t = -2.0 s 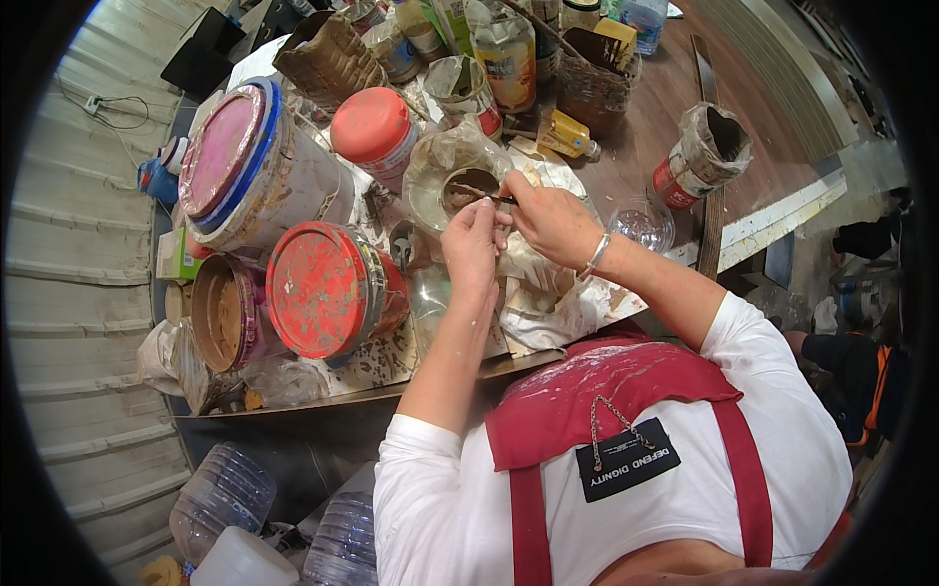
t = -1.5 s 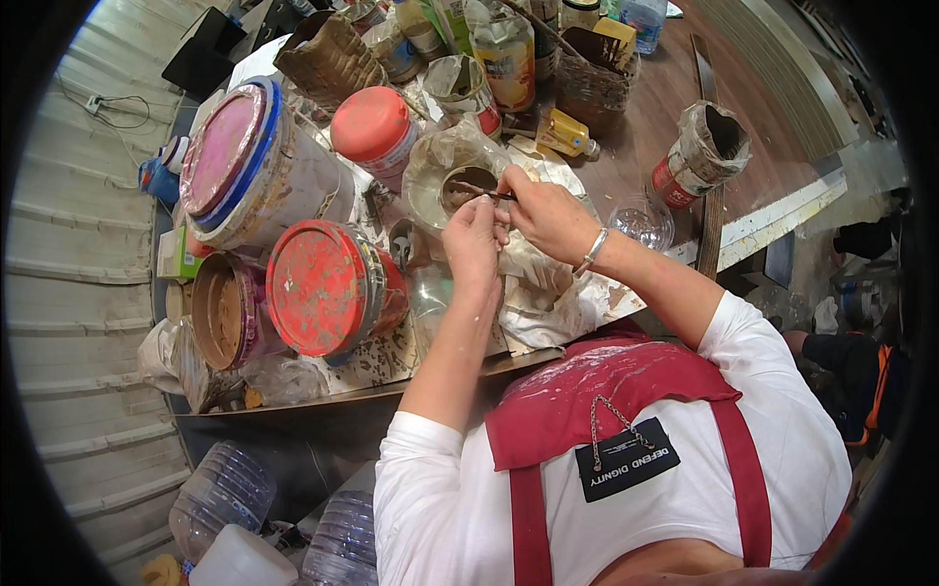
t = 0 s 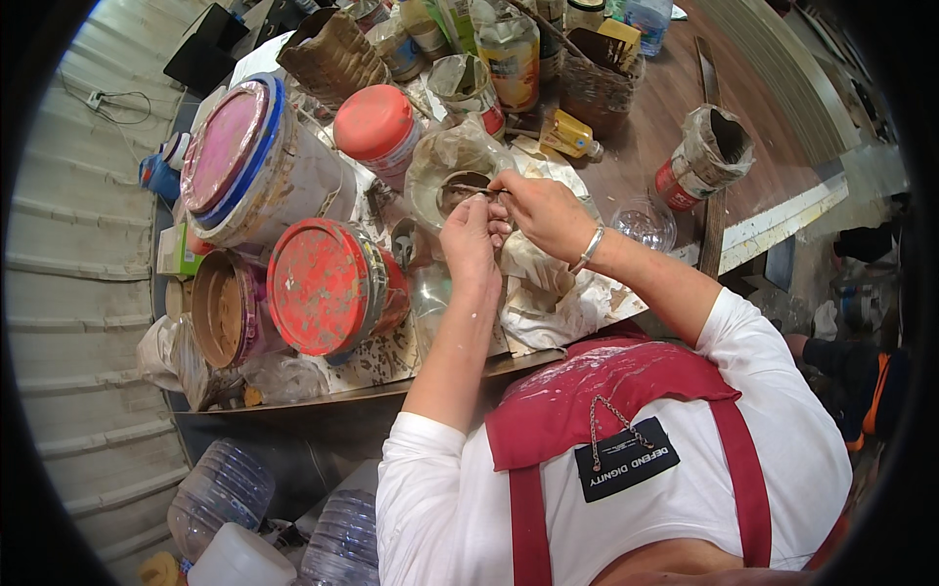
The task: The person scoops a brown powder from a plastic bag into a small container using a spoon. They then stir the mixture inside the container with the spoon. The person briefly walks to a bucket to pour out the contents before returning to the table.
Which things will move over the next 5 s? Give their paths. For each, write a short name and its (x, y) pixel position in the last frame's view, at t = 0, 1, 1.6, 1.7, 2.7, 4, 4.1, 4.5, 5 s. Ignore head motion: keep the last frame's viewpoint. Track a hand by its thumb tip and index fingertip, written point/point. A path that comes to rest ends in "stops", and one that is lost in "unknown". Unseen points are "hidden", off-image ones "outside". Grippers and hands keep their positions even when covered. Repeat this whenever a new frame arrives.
left hand: (480, 196)/(491, 199) (470, 208)/(470, 192) (459, 203)/(457, 197) (465, 207)/(467, 203) (474, 208)/(483, 207) stops
right hand: (505, 199)/(502, 189) (507, 206)/(498, 197) (512, 205)/(508, 197) (512, 205)/(507, 197) (509, 219)/(502, 210) (499, 211)/(504, 199) (498, 213)/(502, 202) stops

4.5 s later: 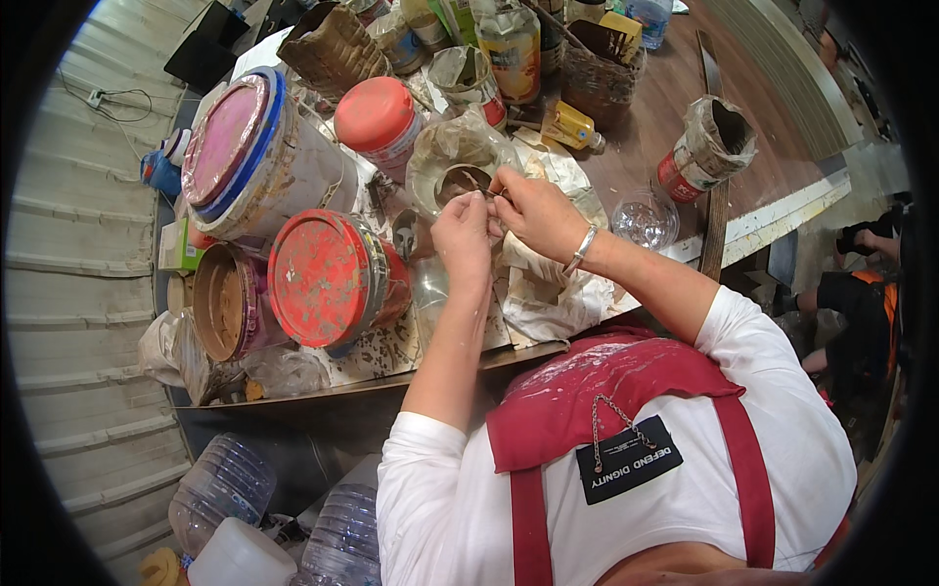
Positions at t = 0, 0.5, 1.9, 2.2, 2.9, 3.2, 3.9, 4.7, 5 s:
metal spoon: (483, 192) (481, 193) (492, 180) (490, 177) (514, 169) (519, 175) (609, 216) (509, 198) (518, 197)
left hand: (478, 193)/(489, 197) (477, 195)/(486, 200) (461, 225)/(419, 175) (472, 215)/(448, 160) (436, 220)/(425, 211) (442, 240)/(440, 245) (548, 295)/(559, 279) (519, 234)/(535, 221) (533, 227)/(546, 215)
right hand: (499, 200)/(502, 191) (497, 201)/(500, 196) (516, 195)/(506, 178) (535, 191)/(519, 178) (543, 179)/(534, 166) (548, 184)/(537, 173) (625, 236)/(618, 233) (533, 213)/(532, 225) (542, 216)/(533, 218)

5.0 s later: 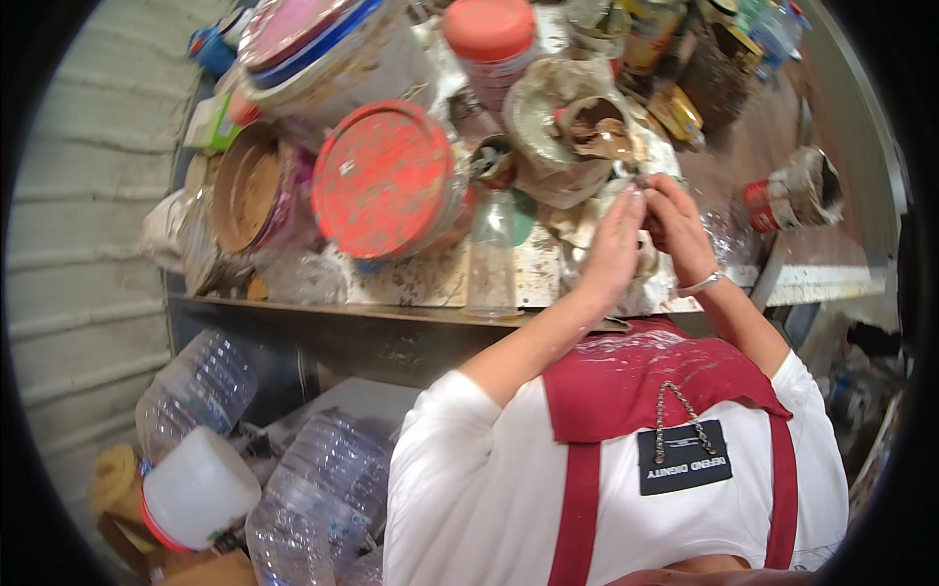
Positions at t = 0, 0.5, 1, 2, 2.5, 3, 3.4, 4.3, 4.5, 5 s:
metal spoon: (627, 163) (616, 164) (610, 172) (567, 130) (555, 125) (548, 130) (573, 133) (590, 145) (602, 151) (601, 165)
black-handled knife with shiny blade: hidden hidden hidden hidden (614, 150) (616, 152) (619, 155) (623, 167) stops
left hand: (635, 198)/(642, 190) (626, 198)/(638, 195) (619, 194)/(626, 178) (572, 157)/(579, 146) (567, 156)/(574, 145) (563, 157)/(566, 147) (583, 161)/(590, 154) (591, 171)/(594, 166) (608, 186)/(608, 193) (607, 186)/(614, 194)
right hand: (647, 191)/(636, 189) (634, 191)/(631, 202) (627, 210)/(615, 191) (610, 186)/(606, 183) (611, 188)/(607, 186) (619, 212)/(615, 208) (611, 208)/(620, 207) (651, 181)/(656, 154) (637, 150)/(638, 116) (642, 180)/(652, 186)

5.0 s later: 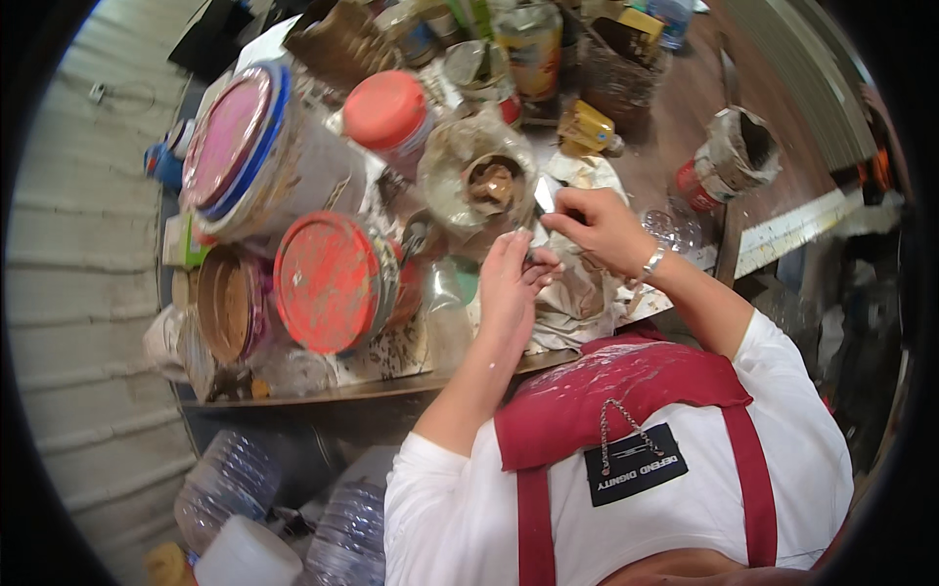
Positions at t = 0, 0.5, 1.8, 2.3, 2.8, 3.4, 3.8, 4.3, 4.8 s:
metal spoon: (512, 214) (508, 178) (527, 220) hidden hidden hidden hidden hidden hidden
left hand: (522, 233)/(533, 236) (546, 221)/(556, 222) (525, 246)/(532, 230) (436, 284)/(432, 269) (448, 261)/(433, 238) (456, 248)/(406, 234) (442, 228)/(421, 222) (443, 226)/(425, 223) (444, 215)/(437, 209)
right hand: (551, 218)/(565, 218) (439, 249)/(432, 242) (409, 223)/(411, 214) (408, 243)/(414, 225) (418, 231)/(417, 219) (418, 230)/(413, 218) (418, 239)/(408, 235) (413, 216)/(405, 201) (435, 224)/(428, 220)

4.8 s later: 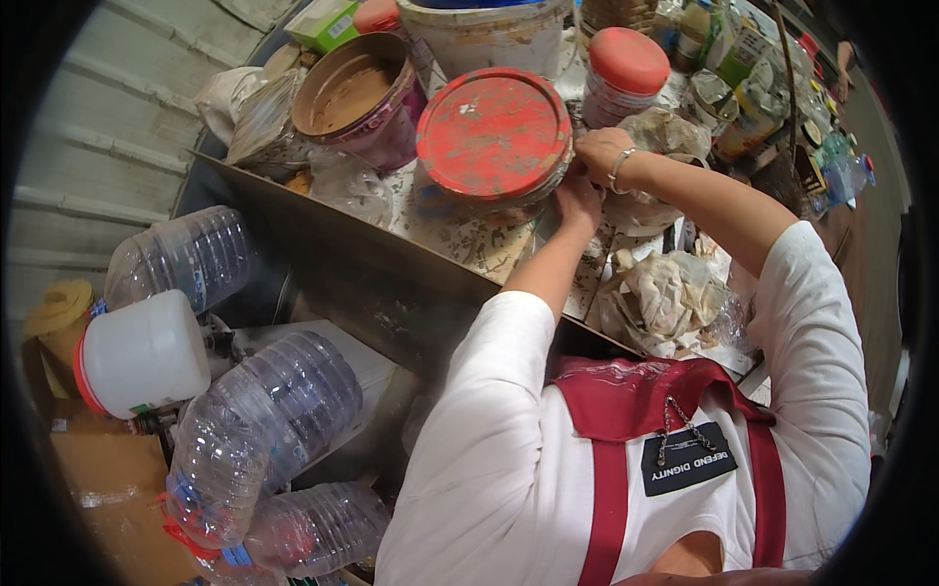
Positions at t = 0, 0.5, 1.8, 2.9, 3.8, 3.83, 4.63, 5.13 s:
small dark scraper blade: hidden hidden hidden (734, 215) (695, 194) (694, 194) (693, 200) (687, 215)
left hand: (595, 172)/(590, 164) (597, 186)/(585, 160) (647, 271)/(642, 230) (690, 243)/(694, 249) (679, 245)/(684, 241) (679, 245)/(685, 241) (673, 235)/(680, 245) (676, 235)/(684, 245)
right hand: (593, 172)/(588, 165) (597, 155)/(592, 145) (551, 133)/(552, 124) (738, 225)/(729, 210) (700, 204)/(706, 206) (700, 206)/(704, 207) (699, 208)/(700, 216) (686, 213)/(686, 225)

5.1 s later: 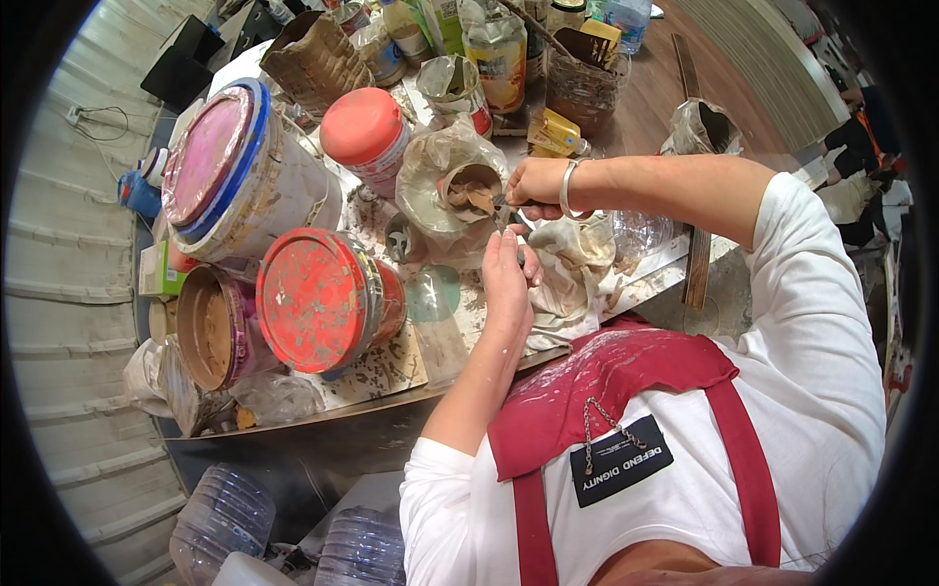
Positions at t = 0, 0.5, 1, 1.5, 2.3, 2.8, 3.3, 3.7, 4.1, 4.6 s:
metal spoon: (497, 220) (491, 219) (486, 217) (486, 218) (477, 225) (474, 221) (470, 219) (467, 218) stops
small dark scraper blade: (509, 201) (512, 209) (514, 209) (510, 215) (484, 198) (478, 204) (475, 202) (480, 199) (478, 206) (466, 201)
left hand: (509, 231)/(525, 230) (507, 235)/(521, 232) (497, 234)/(511, 226) (493, 233)/(513, 231) (480, 236)/(501, 233) (477, 232)/(499, 227) (472, 231)/(493, 228) (469, 232)/(489, 223) stops
right hand: (507, 200)/(515, 210) (504, 207)/(514, 218) (497, 199)/(501, 211) (494, 207)/(497, 220) (509, 195)/(506, 186) (510, 217)/(506, 207) (503, 213)/(502, 204) (511, 207)/(505, 195) (508, 210)/(504, 200) (494, 210)/(492, 198)

